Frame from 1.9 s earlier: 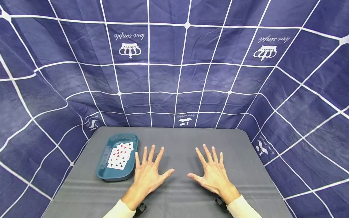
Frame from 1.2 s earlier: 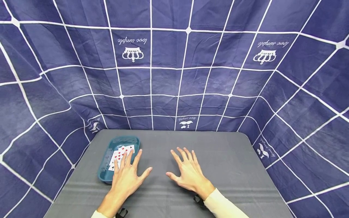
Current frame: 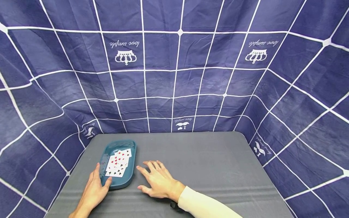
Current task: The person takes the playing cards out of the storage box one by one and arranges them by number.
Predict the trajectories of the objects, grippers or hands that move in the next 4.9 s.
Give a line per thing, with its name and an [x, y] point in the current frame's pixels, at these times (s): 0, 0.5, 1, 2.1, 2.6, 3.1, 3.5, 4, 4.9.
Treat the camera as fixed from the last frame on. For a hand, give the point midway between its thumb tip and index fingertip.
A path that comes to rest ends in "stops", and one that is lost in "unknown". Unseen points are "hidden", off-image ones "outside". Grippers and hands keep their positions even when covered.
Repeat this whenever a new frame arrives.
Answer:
teal plastic storage box: [118, 164] [119, 164] [125, 163] [149, 164] [159, 164] [170, 165] stops
seven of hearts card: [117, 161] [117, 161] [117, 161] [117, 161] [117, 161] [117, 161] [117, 161] [117, 161] [163, 161]
left hand: [99, 173] [98, 175] [104, 176] [136, 174] [147, 176] [160, 177] stops
right hand: [134, 180] [130, 181] [134, 181] [159, 184] [169, 186] [181, 188] [183, 180] [173, 167] [159, 162]

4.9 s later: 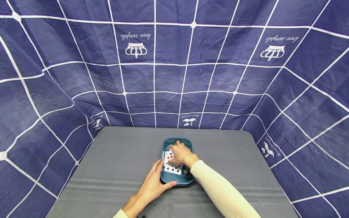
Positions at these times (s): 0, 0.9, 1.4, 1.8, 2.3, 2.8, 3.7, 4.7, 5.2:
seven of hearts card: [171, 158] [171, 156] [171, 156] [171, 154] [176, 150] [186, 147] [203, 153] [202, 157] [203, 157]
right hand: [166, 157] [165, 158] [165, 159] [165, 157] [170, 153] [182, 152] [200, 158] [200, 162] [197, 154]

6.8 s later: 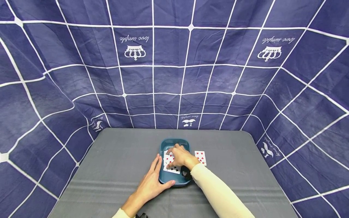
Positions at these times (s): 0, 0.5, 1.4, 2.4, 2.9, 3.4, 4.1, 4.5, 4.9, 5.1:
six of diamonds card: [170, 157] [170, 158] [175, 153] [182, 145] [187, 140] [195, 138] [197, 140] stops
right hand: [164, 162] [165, 163] [171, 156] [181, 149] [186, 144] [194, 143] [197, 146] stops

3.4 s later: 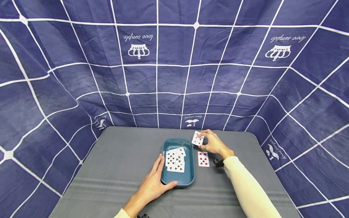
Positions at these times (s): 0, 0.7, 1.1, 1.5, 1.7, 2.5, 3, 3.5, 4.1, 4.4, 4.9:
right hand: [197, 143] [201, 146] [200, 146] [200, 146] [200, 146] [196, 141] [186, 144] [171, 152] [165, 161] stops

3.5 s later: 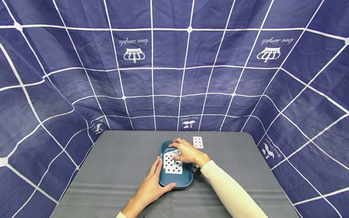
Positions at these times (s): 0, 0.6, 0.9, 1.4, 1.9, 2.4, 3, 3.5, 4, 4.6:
eight of spades card: [170, 160] [169, 161] [168, 161] [168, 162] [171, 158] [176, 157] [179, 157] [184, 159] [191, 162] [200, 168]
right hand: [168, 154] [163, 163] [163, 165] [163, 164] [166, 162] [171, 161] [175, 162] [182, 166] [190, 169] [199, 176]

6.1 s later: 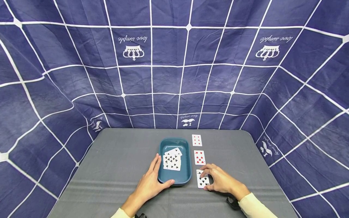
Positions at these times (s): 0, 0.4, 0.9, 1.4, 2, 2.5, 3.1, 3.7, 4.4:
right hand: [201, 186] [201, 186] [200, 180] [195, 171] [182, 164] [173, 159] [165, 159] [164, 162] [166, 163]

